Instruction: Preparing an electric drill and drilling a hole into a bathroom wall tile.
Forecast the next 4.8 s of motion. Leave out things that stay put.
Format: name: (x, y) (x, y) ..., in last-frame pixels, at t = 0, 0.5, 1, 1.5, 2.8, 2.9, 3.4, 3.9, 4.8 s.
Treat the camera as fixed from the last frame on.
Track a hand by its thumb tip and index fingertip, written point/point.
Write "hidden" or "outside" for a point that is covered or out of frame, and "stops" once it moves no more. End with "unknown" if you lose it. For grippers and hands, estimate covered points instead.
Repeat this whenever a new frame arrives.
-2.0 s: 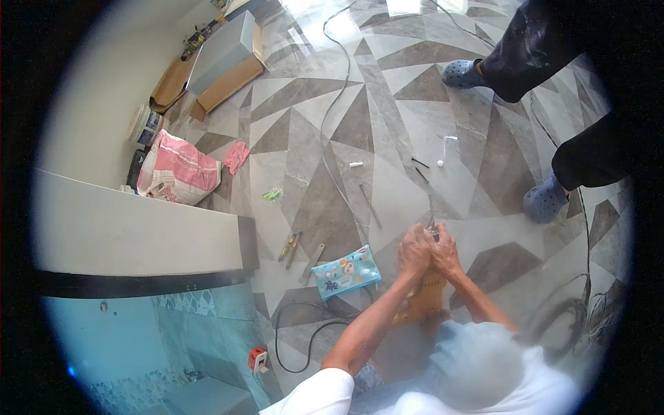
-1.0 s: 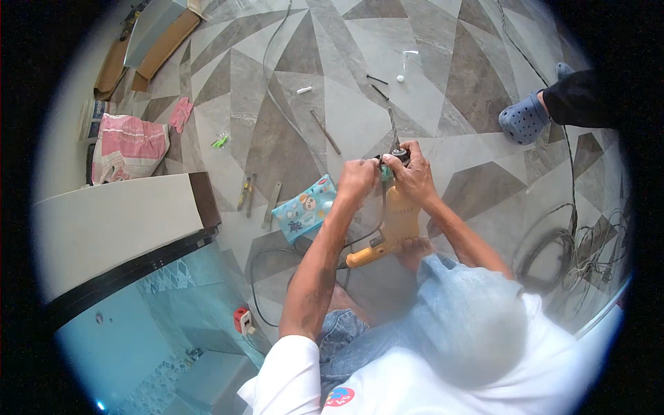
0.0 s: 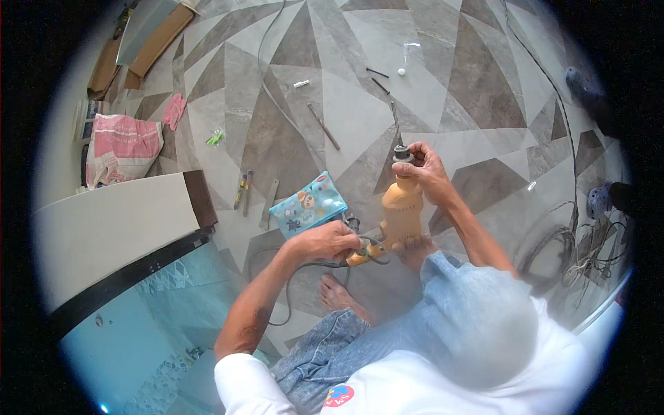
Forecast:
chuck key taped to the power cord: (363, 247) (388, 162) (388, 158) hidden hidden hidden hidden (346, 176) (344, 183)
silver twist drill bit: (396, 122) (397, 122) (397, 122) (397, 121) (394, 123) (395, 122) (395, 122) (396, 122) (370, 105)
left hand: (362, 240)/(349, 253) (385, 166)/(383, 160) (391, 166)/(389, 159) (395, 155)/(389, 159) (394, 151)/(387, 157) (400, 152)/(389, 157) (381, 152)/(380, 155) (337, 177)/(334, 187) (377, 110)/(379, 116)
right hand: (396, 167)/(404, 153) (408, 159)/(402, 149) (399, 157)/(397, 153) (381, 164)/(398, 156) (382, 149)/(395, 149) (384, 150)/(400, 152) (386, 159)/(408, 142) (401, 163)/(401, 153) (374, 157)/(379, 165)

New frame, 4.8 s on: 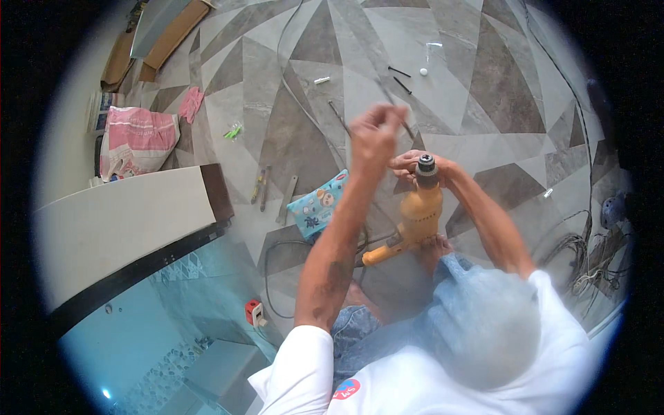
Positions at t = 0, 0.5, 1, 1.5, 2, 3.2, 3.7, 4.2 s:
silver twist drill bit: (394, 106) (375, 111) stops
long dark masonry drill bit: (339, 117) (343, 124) (372, 119) (412, 117) (424, 123) (410, 118) (411, 116) (415, 114)
left hand: (401, 112)/(402, 117) (344, 118)/(333, 124) (372, 120)/(373, 113) (414, 125)/(414, 119) (423, 136)/(429, 127) (413, 137)/(411, 123) (424, 152)/(416, 141) (346, 145)/(333, 159)
right hand: (395, 157)/(399, 166) (454, 150)/(426, 160) (423, 151)/(412, 178) (410, 154)/(406, 175) (401, 162)/(400, 170) (413, 172)/(424, 155) (416, 169)/(418, 154) (411, 169)/(414, 160)

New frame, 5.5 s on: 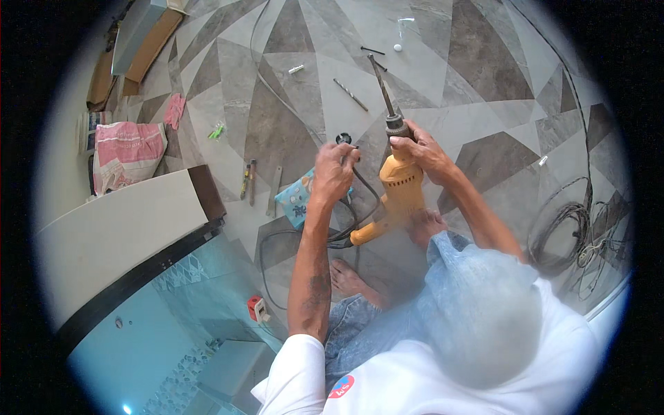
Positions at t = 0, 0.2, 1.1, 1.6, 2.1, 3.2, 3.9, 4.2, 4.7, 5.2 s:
chuck key taped to the power cord: (348, 154) (348, 149) (381, 139) (385, 138) (385, 124) hidden (386, 129) (387, 132) (364, 122) (343, 128)
long dark masonry drill bit: (382, 86) (382, 86) (386, 91) (387, 92) (390, 92) (388, 89) (393, 84) stops
left hand: (354, 150)/(348, 145) (342, 139)/(345, 146) (369, 128)/(376, 135) (376, 127)/(383, 134) (371, 107)/(376, 132) (380, 114)/(380, 128) (382, 116)/(381, 125) (378, 116)/(374, 123) (357, 116)/(356, 112) (327, 142)/(328, 132)
right hand: (392, 141)/(391, 131) (389, 142)/(394, 130) (393, 151)/(403, 133) (397, 139)/(400, 129) (388, 132)/(386, 125) (374, 136)/(364, 123) (399, 117)/(388, 124) (398, 128)/(389, 125) (400, 135)/(391, 122) (406, 136)/(396, 118)

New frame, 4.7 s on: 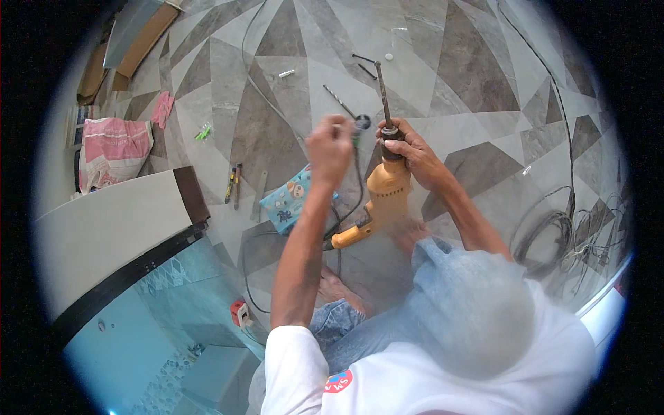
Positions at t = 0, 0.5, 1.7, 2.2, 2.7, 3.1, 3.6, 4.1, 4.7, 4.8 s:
chuck key taped to the power cord: (353, 130) (333, 133) (350, 150) (360, 150) (362, 151) (346, 141) (358, 145) (364, 153) (367, 154) (374, 158)
long dark masonry drill bit: (383, 94) (387, 93) (385, 95) (384, 97) (385, 96) (385, 99) (383, 98) (390, 96) (398, 103) (397, 105)
left hand: (346, 123)/(345, 119) (314, 148)/(315, 138) (350, 154)/(353, 139) (347, 144)/(350, 128) (368, 165)/(366, 139) (349, 138)/(347, 135) (358, 151)/(355, 140) (374, 160)/(369, 146) (382, 165)/(365, 148) (387, 167)/(372, 151)
right hand: (387, 143)/(379, 130) (393, 144)/(384, 126) (371, 147)/(372, 136) (378, 147)/(373, 135) (372, 142)/(375, 143) (395, 124)/(379, 139) (398, 119)/(377, 139) (399, 145)/(383, 132) (405, 151)/(393, 136) (404, 155)/(391, 140)

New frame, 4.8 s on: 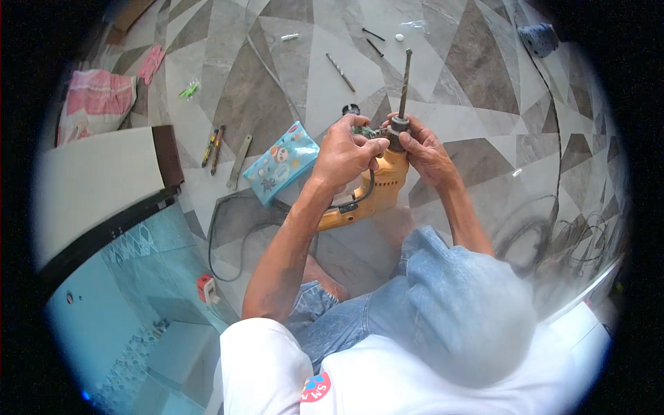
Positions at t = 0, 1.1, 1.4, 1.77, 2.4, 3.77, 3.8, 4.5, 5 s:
long dark masonry drill bit: (405, 83) (397, 88) (398, 90) (404, 87) (403, 87) (390, 90) (389, 90) (390, 95) (385, 100)
left hand: (385, 144)/(370, 126) (390, 142)/(368, 127) (394, 140)/(373, 125) (378, 143)/(363, 129) (393, 141)/(373, 129) (380, 126)/(372, 130) (378, 124)/(371, 131) (356, 118)/(361, 136) (348, 108)/(360, 133)
right hand: (405, 133)/(391, 118) (401, 140)/(385, 124) (407, 145)/(389, 126) (409, 137)/(386, 123) (410, 138)/(387, 122) (383, 131)/(376, 133) (380, 131)/(375, 133) (376, 134)/(376, 137) (374, 135)/(374, 140)

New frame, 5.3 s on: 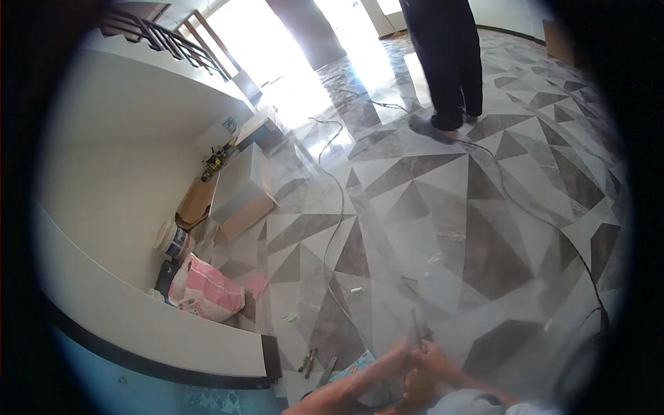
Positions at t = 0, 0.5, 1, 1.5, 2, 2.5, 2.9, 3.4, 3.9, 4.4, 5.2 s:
long dark masonry drill bit: (416, 327) (404, 322) (409, 319) (411, 315) (417, 315) (417, 314) (419, 315) (420, 313) (417, 314) (417, 310) (411, 315)
left hand: (406, 339)/(410, 356) (408, 347)/(407, 351) (406, 336)/(407, 345) (408, 328)/(411, 342) (414, 334)/(416, 337) (410, 332)/(417, 334) (413, 332)/(419, 334) (411, 328)/(420, 332) (413, 331)/(420, 334) (403, 329)/(416, 336) (404, 337)/(409, 339)
right hand: (412, 352)/(413, 353) (407, 346)/(405, 351) (416, 327)/(406, 343) (408, 336)/(402, 345) (406, 341)/(404, 344) (408, 343)/(409, 342) (406, 345)/(410, 343) (407, 343)/(408, 340) (406, 345)/(408, 342) (409, 332)/(417, 324) (409, 338)/(411, 333)

